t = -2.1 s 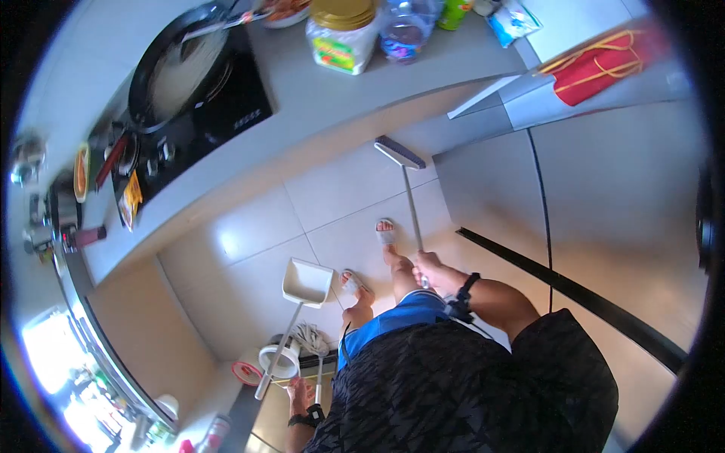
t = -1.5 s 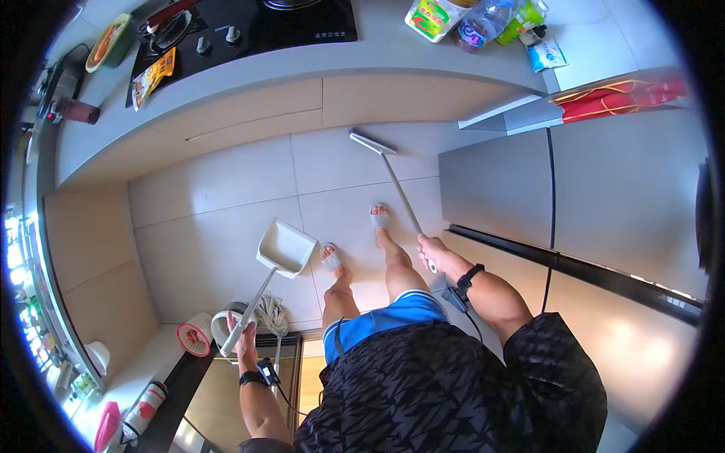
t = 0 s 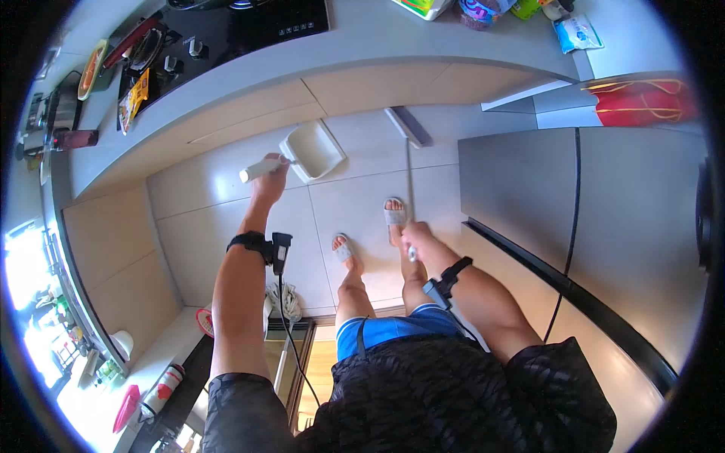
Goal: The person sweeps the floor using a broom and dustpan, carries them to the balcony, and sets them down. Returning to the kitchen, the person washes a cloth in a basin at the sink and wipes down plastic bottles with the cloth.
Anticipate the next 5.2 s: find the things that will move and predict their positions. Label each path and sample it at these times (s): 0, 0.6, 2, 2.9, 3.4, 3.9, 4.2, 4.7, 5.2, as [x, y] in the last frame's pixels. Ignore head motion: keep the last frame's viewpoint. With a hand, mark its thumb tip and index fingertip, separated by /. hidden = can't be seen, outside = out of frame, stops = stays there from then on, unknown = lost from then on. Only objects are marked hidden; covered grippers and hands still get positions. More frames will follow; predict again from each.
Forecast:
broom with purple bristles: [409, 164] [399, 169] [347, 219] [371, 175] [376, 195] [377, 189] [374, 186] [340, 234] [352, 234]
white long-handled dustpan: [301, 157] [301, 158] [300, 188] [296, 200] [296, 200] [298, 212] [291, 221] [284, 229] [286, 229]
left hand: [286, 159]/[281, 159] [279, 158]/[276, 159] [258, 206]/[256, 206] [252, 231]/[251, 229] [251, 238]/[249, 234] [232, 267]/[232, 263] [237, 275]/[236, 271] [246, 267]/[243, 265] [248, 280]/[245, 277]
right hand: [401, 222]/[399, 234] [414, 246]/[414, 259] [401, 267]/[407, 284] [427, 244]/[435, 249] [452, 262]/[463, 262] [451, 241]/[462, 239] [445, 249]/[453, 262] [410, 291]/[413, 303] [384, 284]/[388, 292]

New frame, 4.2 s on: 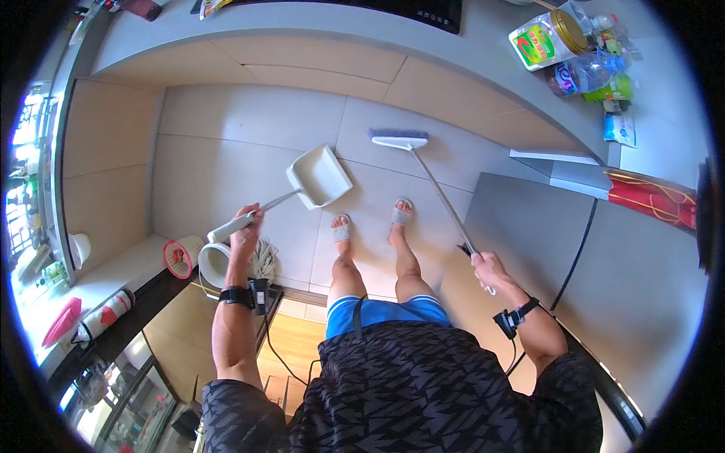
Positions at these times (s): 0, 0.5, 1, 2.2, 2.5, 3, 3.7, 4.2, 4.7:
broom with purple bristles: [432, 179] [389, 209] [390, 215] [389, 161] [345, 202] [336, 182] [313, 163] [251, 179] [250, 190]
white long-handled dustpan: [308, 185] [296, 192] [295, 198] [286, 191] [277, 196] [260, 217] [257, 228] [258, 259] [238, 260]
left hand: [261, 213]/[260, 209] [280, 207]/[276, 205] [272, 222]/[268, 218] [266, 223]/[263, 220] [264, 220]/[261, 218] [257, 246]/[256, 247] [254, 266]/[252, 266] [256, 286]/[257, 287] [246, 289]/[249, 289]
right hand: [476, 254]/[476, 268] [437, 282]/[434, 295] [403, 271]/[405, 280] [389, 221]/[385, 229] [395, 260]/[398, 275] [366, 226]/[372, 241] [357, 206]/[365, 217] [326, 183]/[342, 188] [297, 180]/[313, 178]

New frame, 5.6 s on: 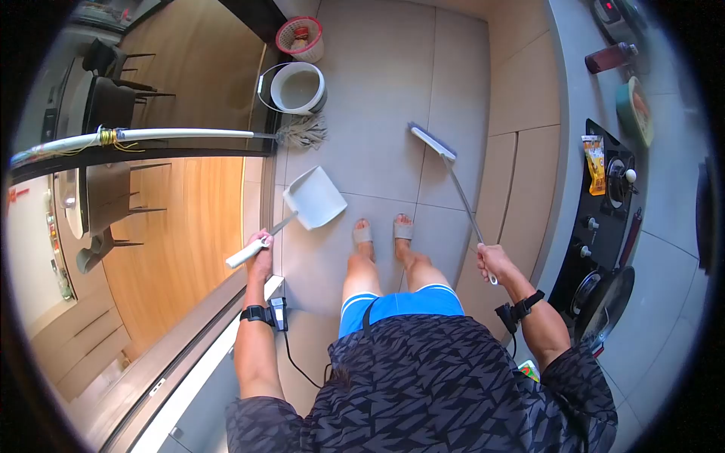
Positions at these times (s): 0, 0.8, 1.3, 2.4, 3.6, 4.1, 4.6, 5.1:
broom with purple bristles: [459, 188] [362, 225] [332, 261] [512, 156] outside outside outside outside
white long-handled dustpan: [305, 206] [286, 244] [287, 249] [342, 137] outside outside outside outside
left hand: [269, 238]/[269, 236] [268, 269]/[267, 266] [269, 270]/[268, 267] [281, 167]/[277, 169] outside outside outside outside
right hand: [480, 244]/[479, 259] [402, 289]/[405, 300] [368, 306]/[372, 314] [518, 189]/[516, 189] outside outside/[467, 3] outside outside

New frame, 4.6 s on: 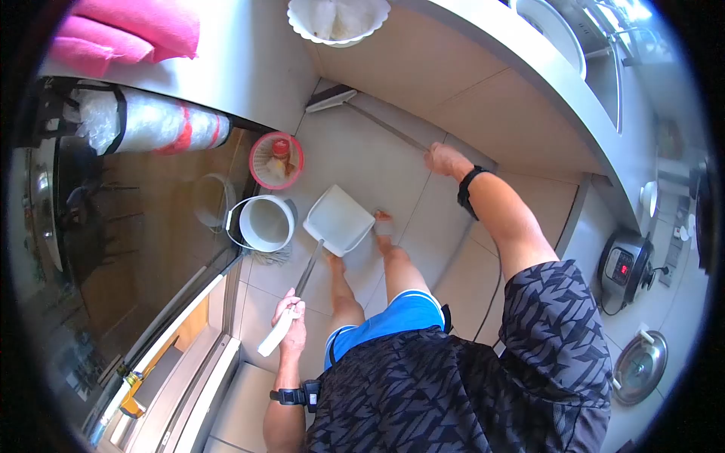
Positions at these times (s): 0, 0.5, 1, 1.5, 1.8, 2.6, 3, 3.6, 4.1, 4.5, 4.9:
broom with purple bristles: [376, 120] [455, 181] [491, 208] [447, 225] [485, 207] [450, 208] [484, 209] [481, 216] [441, 234] [485, 308] [453, 318]
white long-handled dustpan: [330, 232] [352, 216] [398, 185] [402, 166] [399, 168] [399, 171] [396, 171] [395, 183] [383, 206] stops
left hand: [302, 304]/[298, 300] [317, 271]/[313, 265] [380, 208]/[371, 203] [388, 172]/[382, 168] [383, 176]/[376, 172] [382, 181]/[376, 176] [379, 180]/[374, 174] [363, 204]/[355, 196] [347, 227]/[342, 222] stops
right hand: [425, 158]/[434, 163] [507, 238]/[510, 243] [492, 281]/[488, 287] [469, 304]/[466, 308] [478, 276]/[477, 282] [463, 276]/[464, 287] [487, 280]/[483, 285] [492, 294]/[486, 302] [465, 304]/[459, 310] [489, 351]/[484, 354] [459, 332]/[462, 334]

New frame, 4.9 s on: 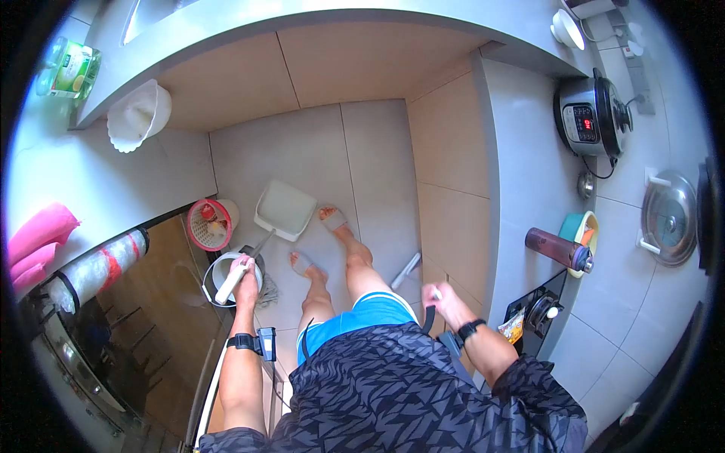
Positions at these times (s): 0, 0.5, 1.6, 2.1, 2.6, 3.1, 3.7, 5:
broom with purple bristles: [417, 277] [371, 156] [313, 178] [239, 154] [338, 189] [280, 249] [329, 225] [353, 282]
white long-handled dustpan: [279, 222] [262, 221] [248, 236] [245, 260] [259, 297] [288, 364] [305, 374] [304, 373]
left hand: [250, 262]/[247, 259] [249, 269]/[244, 265] [246, 285]/[243, 281] [260, 324]/[257, 321] [282, 358]/[278, 356] [309, 406]/[305, 404] [317, 414]/[314, 413] [308, 423]/[305, 421]
right hand: [432, 288]/[434, 289] [373, 174]/[370, 175] [365, 235]/[375, 246] [304, 170]/[310, 171] [409, 220]/[422, 227] [353, 274]/[366, 274] [371, 249]/[382, 253] [399, 310]/[406, 311]

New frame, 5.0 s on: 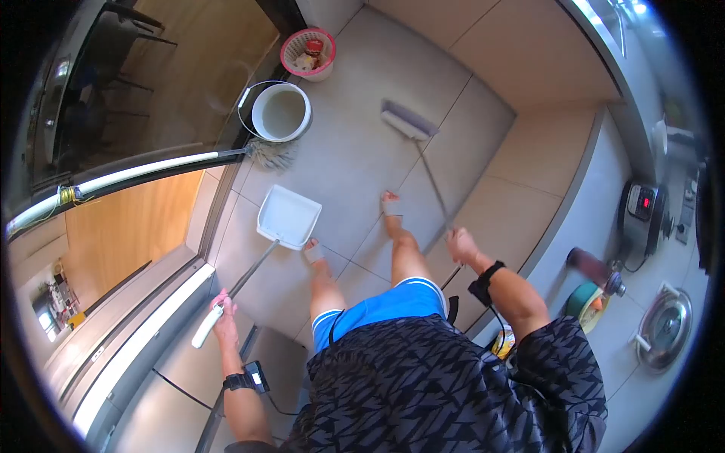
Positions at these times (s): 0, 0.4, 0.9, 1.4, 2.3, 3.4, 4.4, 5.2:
broom with purple bristles: [429, 171] [376, 248] [363, 257] [346, 270] [330, 272] [332, 292] [250, 339] [241, 338]
white long-handled dustpan: [282, 231] [266, 260] [258, 268] [255, 274] [238, 293] [232, 298] [224, 330] [211, 338]
left hand: [226, 299]/[223, 294] [234, 293]/[231, 288] [235, 294]/[232, 289] [232, 296]/[230, 291] [223, 323]/[220, 319] [219, 330]/[217, 327] [222, 353]/[221, 350] [222, 363]/[216, 356]
right hand: [450, 232]/[451, 240] [409, 313]/[411, 314] [372, 312]/[375, 314] [377, 338]/[380, 339] [346, 318]/[350, 323] [346, 335]/[348, 334] [291, 371]/[298, 376] [280, 375]/[287, 379]

